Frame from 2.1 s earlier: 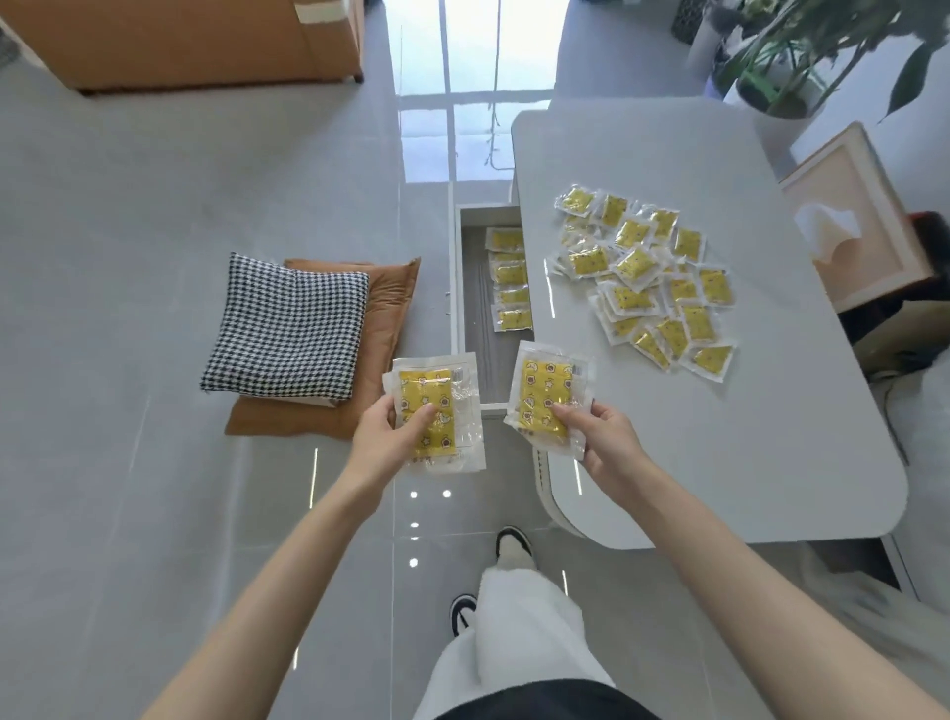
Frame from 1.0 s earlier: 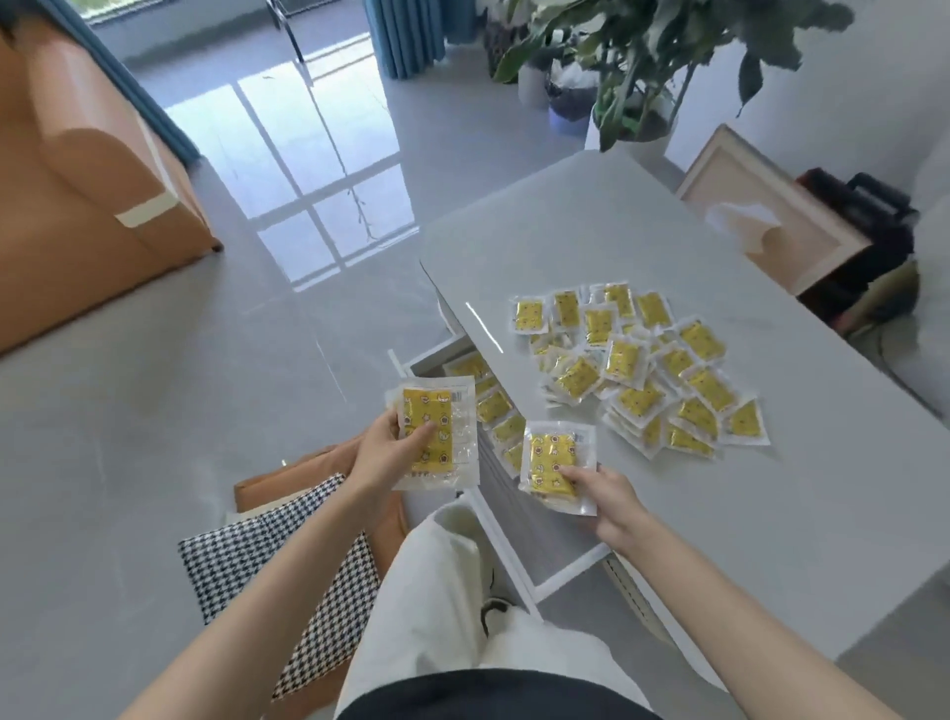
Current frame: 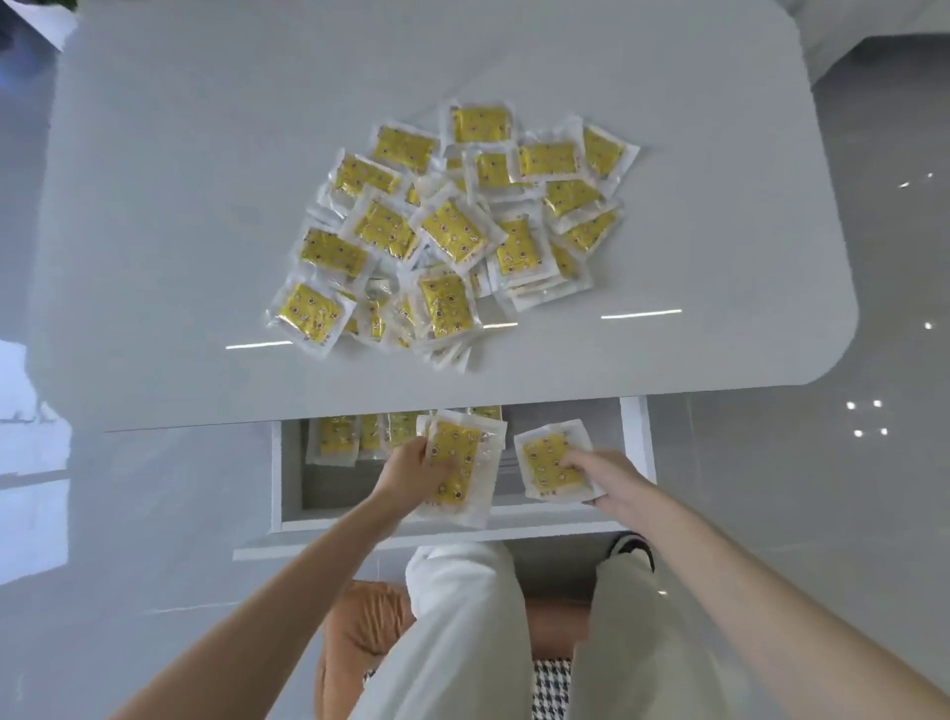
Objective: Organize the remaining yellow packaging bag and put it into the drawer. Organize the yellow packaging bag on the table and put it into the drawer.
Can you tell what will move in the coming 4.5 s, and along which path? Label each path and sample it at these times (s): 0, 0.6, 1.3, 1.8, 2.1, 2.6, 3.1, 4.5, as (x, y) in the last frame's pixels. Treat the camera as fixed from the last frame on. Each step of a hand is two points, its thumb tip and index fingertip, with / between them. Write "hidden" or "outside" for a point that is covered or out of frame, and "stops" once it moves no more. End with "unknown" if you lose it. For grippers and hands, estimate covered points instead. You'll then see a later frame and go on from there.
small stack of yellow packets: (457, 465) (505, 430) (530, 419) (527, 429) (524, 422) (534, 419) (544, 418) (544, 418)
yellow patterned packet: (554, 462) (558, 426) (575, 416) (576, 429) (577, 437) stops
left hand: (456, 456)/(449, 465) (509, 428)/(499, 423) (520, 420)/(497, 380) (488, 455)/(493, 418) (494, 457)/(510, 419) (501, 446)/(515, 412) (510, 438)/(519, 413) (473, 347)/(457, 295)
right hand: (560, 465)/(556, 463) (556, 420)/(557, 421) (591, 417)/(603, 382) (543, 455)/(521, 429) (541, 452)/(519, 420) (558, 445)/(535, 419) (556, 432)/(543, 416) (509, 289)/(510, 257)

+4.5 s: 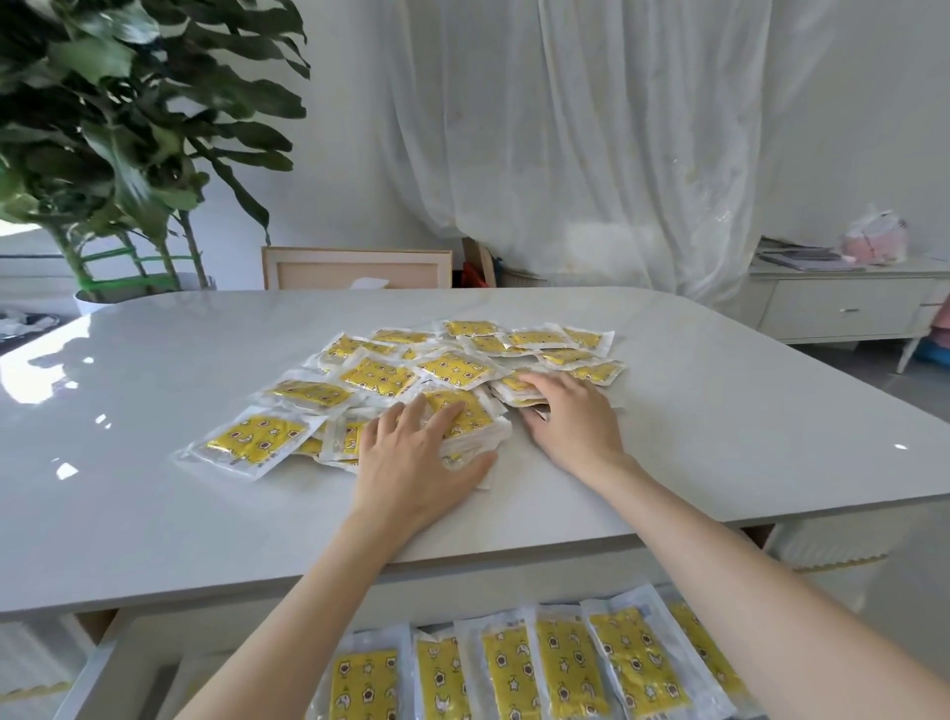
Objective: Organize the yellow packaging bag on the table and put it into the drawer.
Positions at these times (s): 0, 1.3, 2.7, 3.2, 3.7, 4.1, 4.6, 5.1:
yellow patterned packet: (457, 414) (457, 451) (217, 695) outside outside (339, 702) (330, 705) (330, 695)
yellow patterned packet: (522, 384) (570, 415) (371, 641) (339, 614) (428, 627) (470, 653) (462, 685) (452, 689)
left hand: (491, 453)/(462, 399) (493, 490)/(471, 424) (146, 698)/(141, 638) outside/(230, 667) outside/(321, 647) outside/(369, 633) outside/(366, 612) outside/(285, 627)
right hand: (525, 404)/(520, 369) (569, 460)/(583, 437) (380, 714)/(382, 673) (344, 681)/(339, 655) (458, 619)/(453, 593) (459, 617)/(477, 608) (448, 708)/(461, 611) outside/(400, 693)

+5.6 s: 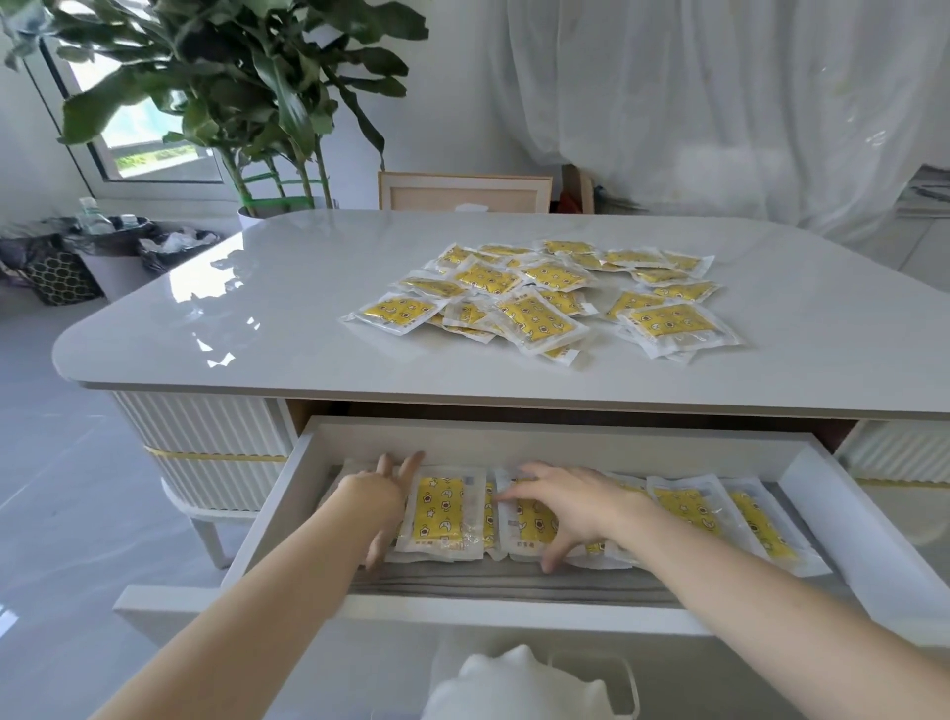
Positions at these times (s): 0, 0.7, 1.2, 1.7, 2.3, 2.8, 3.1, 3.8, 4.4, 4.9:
yellow patterned packet: (669, 321) (669, 321) (669, 316) (647, 321) (639, 323) (636, 314) stops
yellow patterned packet: (536, 318) (536, 318) (533, 311) (538, 312) (551, 318) (561, 275) (433, 266) (404, 284) (388, 300) (395, 238)
yellow patterned packet: (398, 312) (398, 312) (398, 312) (398, 312) (398, 312) (398, 312) hidden hidden (418, 296) (434, 233)
yellow patterned packet: hidden hidden hidden hidden hidden hidden (548, 311) (555, 300) (571, 288) (645, 302)
left hand: (368, 566)/(418, 447) (549, 330)/(579, 313) (577, 327)/(568, 300) (577, 326)/(564, 298) (586, 324)/(575, 298) (553, 282)/(553, 280) (430, 269)/(434, 276) (406, 277)/(406, 276) (382, 297)/(373, 297) (396, 227)/(387, 241)
right hand: (541, 567)/(497, 489) (653, 362)/(633, 362) (662, 343)/(663, 317) (624, 343)/(654, 321) (652, 319)/(673, 311) (576, 263)/(606, 252) (541, 294)/(560, 287) (530, 320)/(565, 296) (562, 305)/(565, 292) (628, 315)/(650, 294)

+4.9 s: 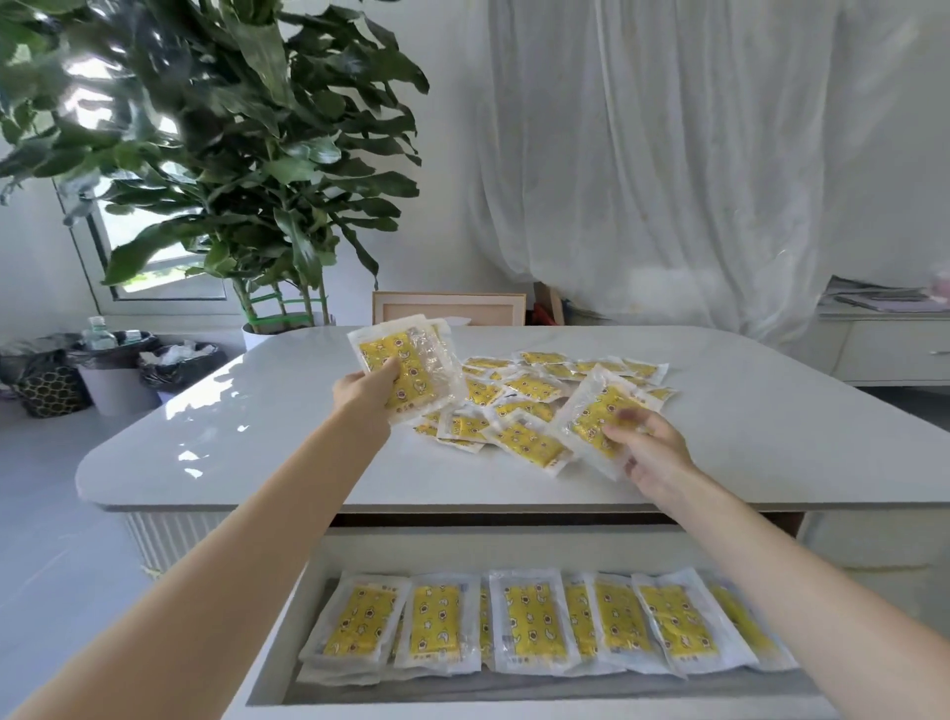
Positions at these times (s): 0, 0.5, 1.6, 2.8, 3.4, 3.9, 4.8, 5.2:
yellow patterned packet: (399, 370) (527, 479) (615, 585) (621, 578) (648, 623) (659, 631) (652, 621) (652, 621)
yellow patterned packet: (432, 367) (556, 489) (659, 599) (692, 591) (734, 609) (732, 624) stops
yellow patterned packet: (607, 420) (674, 514) (760, 618) (793, 654) (793, 654) hidden hidden hidden
left hand: (401, 362)/(393, 375) (531, 477)/(529, 485) (619, 579)/(619, 583) (630, 577)/(629, 577) (627, 602)/(602, 572) (664, 688)/(657, 607) (630, 589)/(626, 551) (526, 489)/(525, 467)
right hand: (597, 429)/(612, 411) (659, 502)/(650, 481) (779, 598)/(748, 582) (711, 591)/(710, 592) (780, 602)/(769, 579) (759, 683)/(692, 593) (724, 603)/(698, 576) (649, 468)/(623, 451)

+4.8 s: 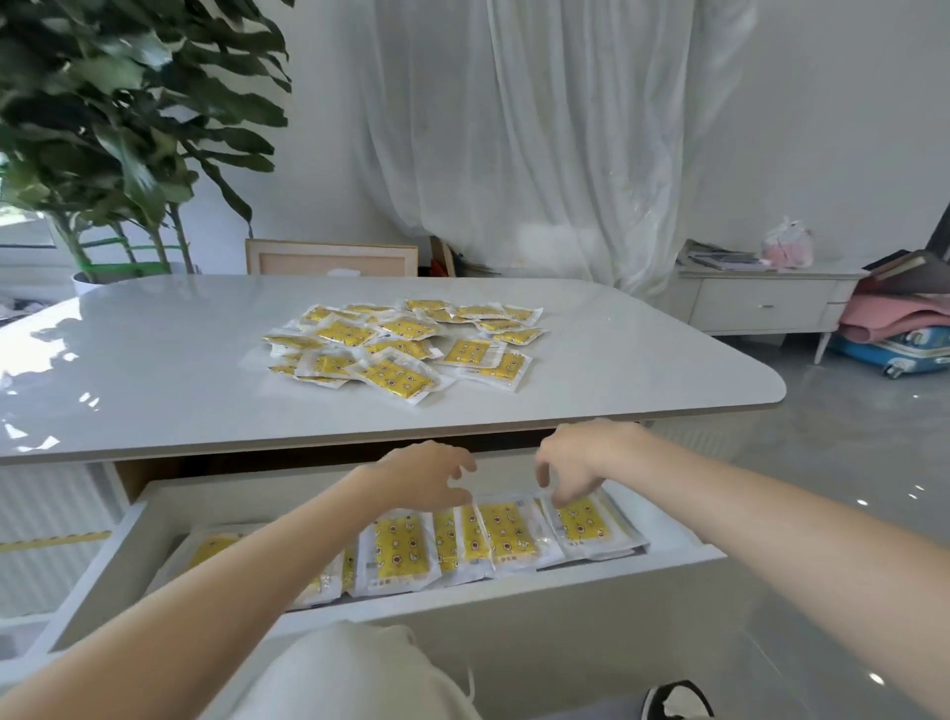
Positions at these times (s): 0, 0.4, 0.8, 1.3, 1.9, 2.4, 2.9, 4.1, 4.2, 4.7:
yellow patterned packet: (396, 377) (396, 377) (396, 377) (386, 366) (403, 375) (420, 336) (414, 335) (365, 357) (364, 357) (326, 333)
yellow patterned packet: (330, 364) (329, 362) (328, 361) (327, 359) (335, 372) (341, 382) (305, 374) (322, 408) (325, 406) (302, 419)
yellow patterned packet: hidden hidden hidden hidden hidden hidden (314, 382) (298, 420) (301, 420) (275, 440)
left hand: (475, 495)/(478, 465) (367, 406)/(373, 389) (331, 393)/(335, 361) (330, 385)/(331, 352) (307, 396)/(311, 401) (354, 386)/(313, 365) (315, 359)/(293, 360) (334, 398)/(318, 401) (344, 396)/(318, 393) (307, 413)/(301, 416)
right hand: (553, 496)/(538, 479) (488, 380)/(469, 369) (428, 375)/(420, 355) (377, 371)/(390, 352) (384, 402)/(446, 355) (419, 335)/(445, 344) (412, 334)/(436, 348) (388, 360)/(380, 359) (387, 364)/(380, 363) (357, 339)/(352, 339)

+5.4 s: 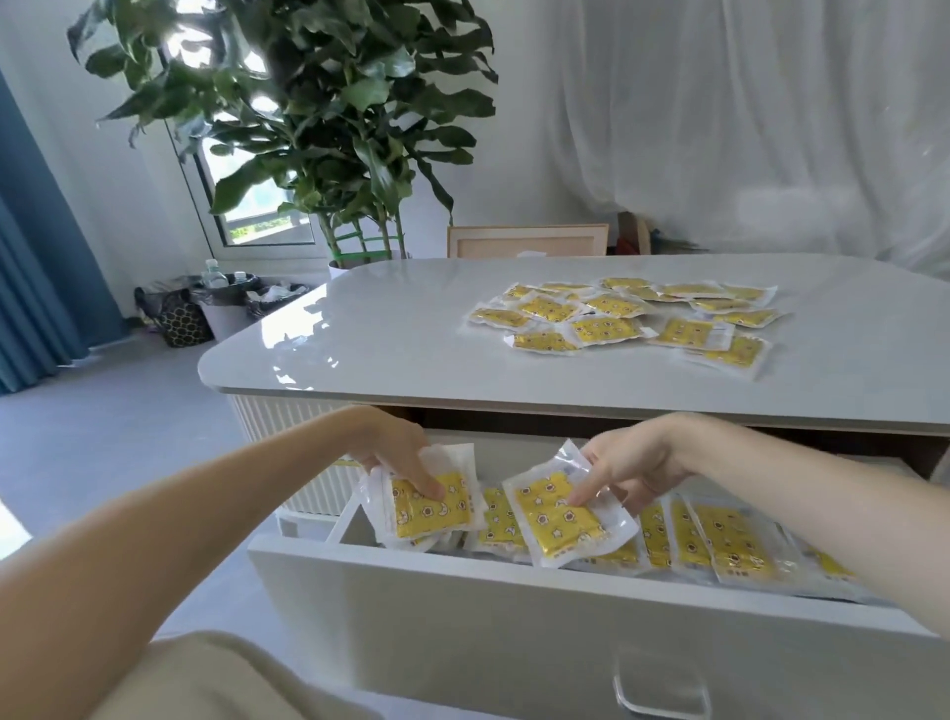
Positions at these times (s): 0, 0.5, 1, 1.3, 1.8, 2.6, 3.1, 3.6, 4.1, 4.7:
yellow patterned packet: (432, 502) (454, 478) (483, 470) (514, 480) (536, 491) (501, 512) stops
yellow patterned packet: (413, 511) (438, 496) (469, 496) (490, 507) (457, 487) (447, 501) (446, 501) (437, 498) (437, 498) hidden
left hand: (442, 496)/(435, 488) (462, 462)/(457, 463) (486, 463)/(474, 476) (502, 436)/(497, 475) (430, 496)/(456, 479) (431, 556)/(474, 490) (425, 553)/(472, 484) (490, 431)/(492, 417) (575, 344)/(571, 312) (614, 347)/(613, 328)
right hand: (567, 502)/(557, 507) (582, 521)/(579, 514) (522, 445)/(517, 479) (510, 458)/(542, 467) (533, 491)/(540, 482) (518, 524)/(495, 525) (513, 576)/(495, 565) (567, 414)/(553, 421) (697, 354)/(685, 332) (676, 349)/(674, 337)

